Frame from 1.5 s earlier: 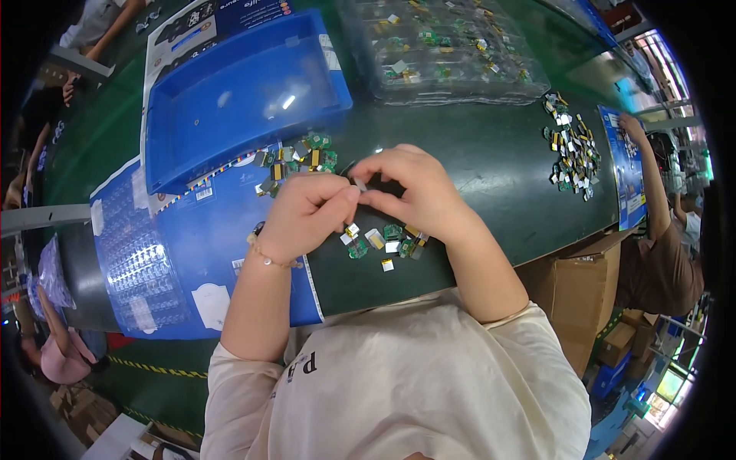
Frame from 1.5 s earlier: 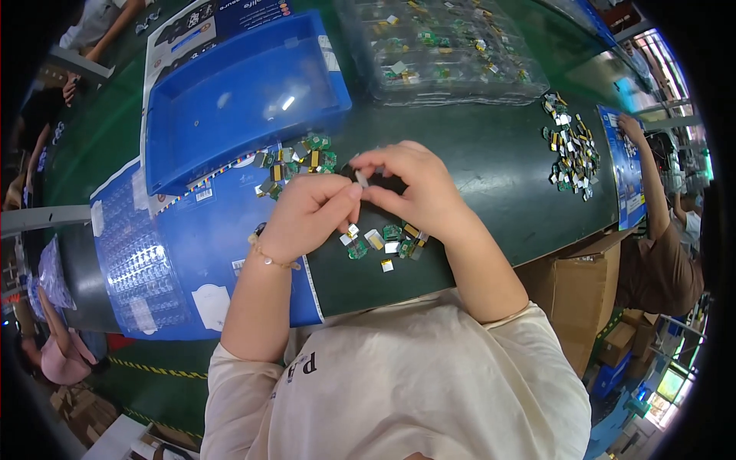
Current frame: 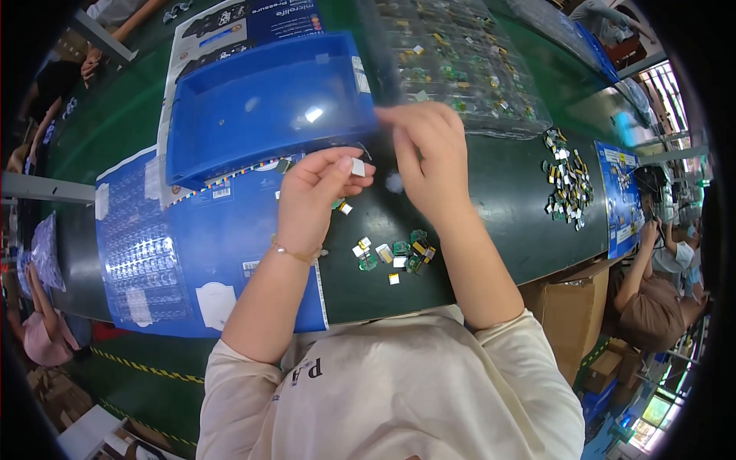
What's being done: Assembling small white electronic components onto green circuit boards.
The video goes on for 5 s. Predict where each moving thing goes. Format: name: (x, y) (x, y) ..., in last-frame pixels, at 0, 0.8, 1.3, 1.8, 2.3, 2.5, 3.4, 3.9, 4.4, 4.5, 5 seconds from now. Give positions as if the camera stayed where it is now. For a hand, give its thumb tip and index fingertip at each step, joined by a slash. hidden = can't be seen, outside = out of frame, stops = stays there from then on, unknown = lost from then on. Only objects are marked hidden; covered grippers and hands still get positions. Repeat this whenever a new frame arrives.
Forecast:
green circuit board with white component: (359, 167) (368, 190) (374, 175) (377, 176) (377, 175) (375, 175) (373, 176) (380, 173) stops
left hand: (343, 159)/(354, 155) (345, 170)/(360, 170) (355, 175)/(365, 168) (354, 177)/(369, 169) (352, 173)/(369, 166) (351, 172)/(368, 166) (351, 172)/(367, 173) (364, 186)/(366, 181) (361, 182)/(369, 181) (358, 176)/(368, 172) (360, 177)/(364, 167)
right hand: (397, 133)/(380, 112) (374, 200)/(375, 194) (381, 179)/(389, 175) (383, 180)/(395, 176) (382, 180)/(400, 173) (382, 179)/(402, 174) (379, 180)/(398, 176) (379, 186)/(391, 173) (379, 182)/(389, 160) (381, 181)/(389, 167) (388, 175)/(395, 173)

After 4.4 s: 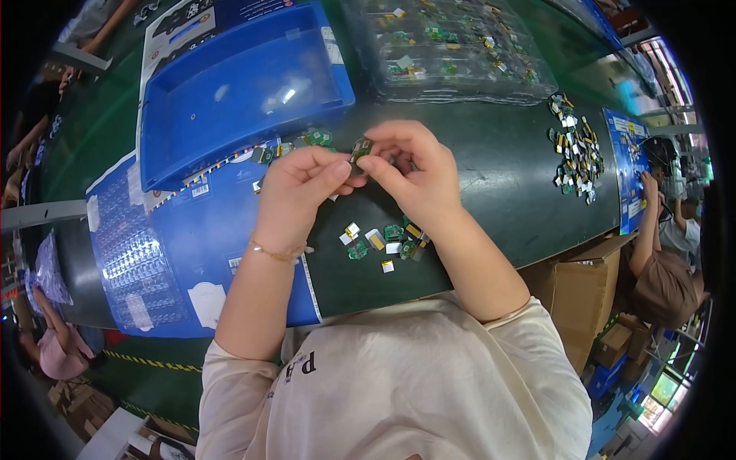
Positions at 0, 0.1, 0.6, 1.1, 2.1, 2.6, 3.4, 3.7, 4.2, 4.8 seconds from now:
green circuit board with white component: (360, 152) (356, 149) (359, 148) (350, 148) (324, 139) (324, 137) hidden hidden hidden hidden
green circuit board with white component: (359, 248) (359, 248) (359, 248) (359, 248) (359, 248) (359, 248) (340, 222) (368, 168) (363, 151) (359, 155)
left hand: (342, 164)/(353, 162) (338, 158)/(351, 152) (341, 159)/(346, 147) (339, 154)/(343, 134) (311, 139)/(321, 137) (319, 147)/(319, 137) (330, 159)/(340, 146) (354, 168)/(360, 137) (362, 169)/(360, 149) (345, 157)/(358, 149)
right hand: (362, 163)/(370, 137) (364, 161)/(371, 145) (372, 154)/(380, 151) (377, 154)/(382, 153) (390, 163)/(402, 160) (387, 164)/(396, 149) (359, 221)/(363, 211) (389, 143)/(393, 135) (380, 155)/(381, 147) (376, 155)/(380, 144)

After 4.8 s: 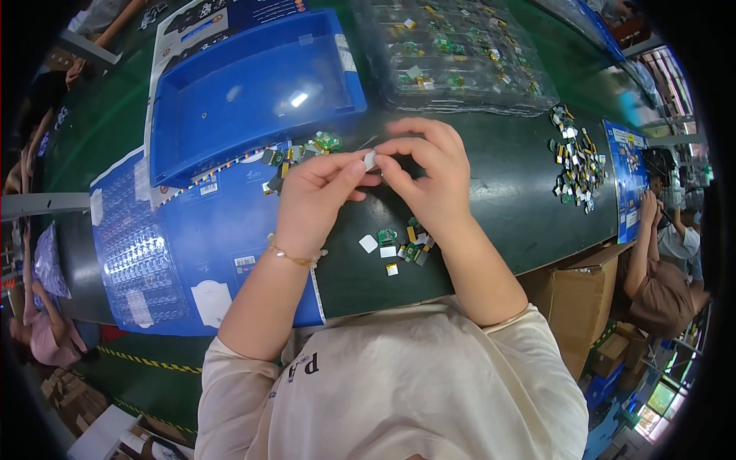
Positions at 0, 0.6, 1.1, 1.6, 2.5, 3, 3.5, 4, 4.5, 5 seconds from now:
green circuit board with white component: (369, 160) (371, 163) (366, 160) (380, 170) (387, 179) (386, 168) (383, 167) (378, 165) (375, 164) (376, 156)
left hand: (355, 162)/(367, 154) (362, 167)/(367, 153) (357, 160)/(363, 146) (353, 165)/(370, 154) (365, 177)/(375, 168) (356, 169)/(373, 165) (356, 167)/(372, 163) (353, 164)/(368, 158) (356, 170)/(366, 167) (362, 172)/(367, 170)
right hand: (385, 160)/(388, 150) (383, 161)/(390, 155) (342, 94)/(341, 87) (394, 170)/(374, 157) (392, 184)/(398, 178) (387, 175)/(392, 175) (385, 176)/(396, 173) (382, 172)/(399, 170) (382, 170)/(402, 168) (379, 172)/(389, 136)

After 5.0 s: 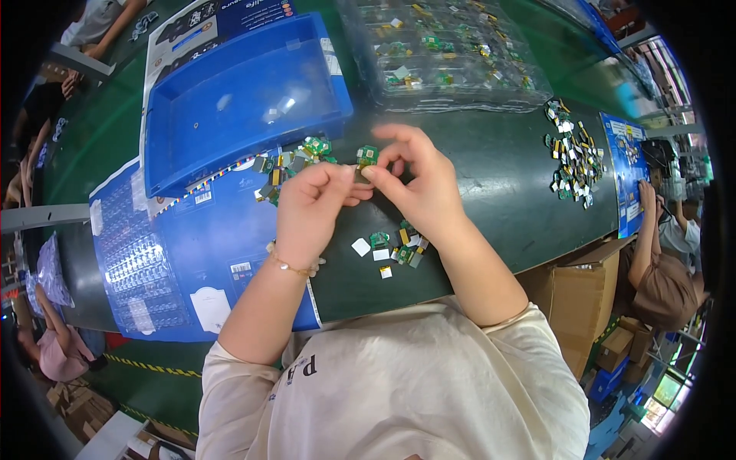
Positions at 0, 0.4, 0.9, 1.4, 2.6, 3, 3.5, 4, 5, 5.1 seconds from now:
green circuit board with white component: (366, 160) (358, 154) (364, 157) (347, 146) (338, 152) (341, 152) (353, 155) (328, 143) hidden hidden
green circuit board with white component: (379, 239) (379, 239) (379, 239) (379, 239) (379, 239) (379, 239) (379, 239) (379, 239) (356, 227) (357, 224)
left hand: (353, 176)/(357, 173) (342, 169)/(354, 163) (356, 177)/(357, 166) (335, 163)/(353, 155) (339, 171)/(339, 149) (342, 170)/(344, 148) (351, 176)/(353, 154) (325, 155)/(333, 149) (351, 175)/(357, 166) (352, 175)/(360, 166)
right hand: (369, 175)/(378, 139) (373, 171)/(384, 163) (380, 165)/(386, 164) (371, 178)/(362, 152) (369, 181)/(357, 157) (372, 178)/(361, 160) (373, 173)/(374, 159) (385, 178)/(392, 166) (356, 257)/(355, 220) (356, 252)/(358, 216)

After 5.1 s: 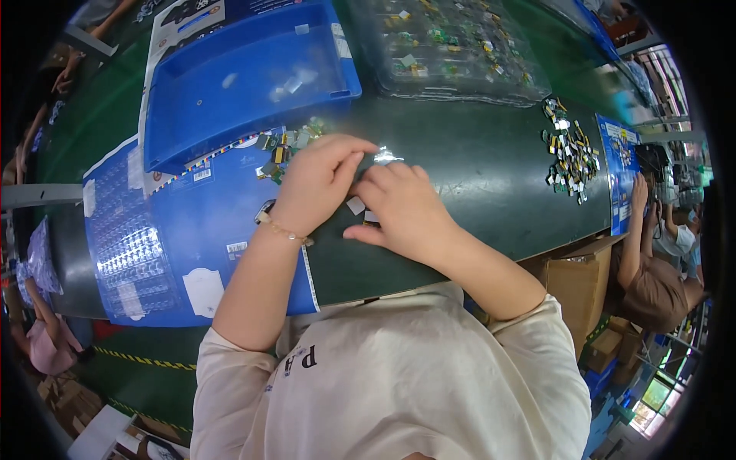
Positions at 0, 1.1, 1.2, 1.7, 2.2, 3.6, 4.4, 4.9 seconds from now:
green circuit board with white component: (360, 206) (355, 134) (351, 131) (336, 128) (341, 129) (352, 143) (354, 135) (368, 144)
left hand: (359, 155)/(367, 147) (352, 144)/(358, 154) (342, 138)/(352, 143) (331, 133)/(340, 132) (335, 135)/(339, 126) (329, 140)/(339, 127) (338, 151)/(320, 94) (355, 155)/(347, 113)
right hand: (358, 234)/(361, 197) (377, 130)/(385, 129) (370, 129)/(378, 128) (350, 137)/(358, 134) (356, 139)/(360, 132) (372, 134)/(372, 137) (384, 131)/(372, 135) (378, 156)/(374, 144)

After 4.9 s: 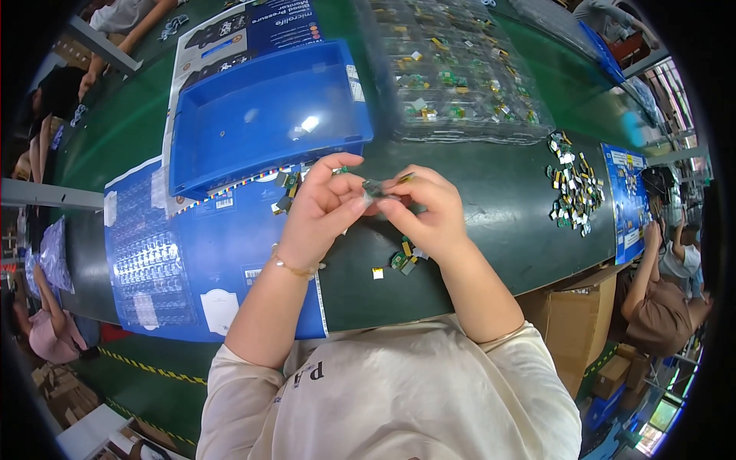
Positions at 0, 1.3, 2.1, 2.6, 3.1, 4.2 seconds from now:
left hand: (363, 199)/(356, 158) (358, 190)/(361, 173) (364, 194)/(373, 186) (359, 193)/(372, 186) (353, 186)/(368, 179) (352, 184)/(368, 179)
right hand: (383, 200)/(380, 188) (399, 175)/(391, 163) (388, 198)/(397, 198) (384, 193)/(389, 194) (385, 189)/(394, 189) (383, 189)/(398, 187)

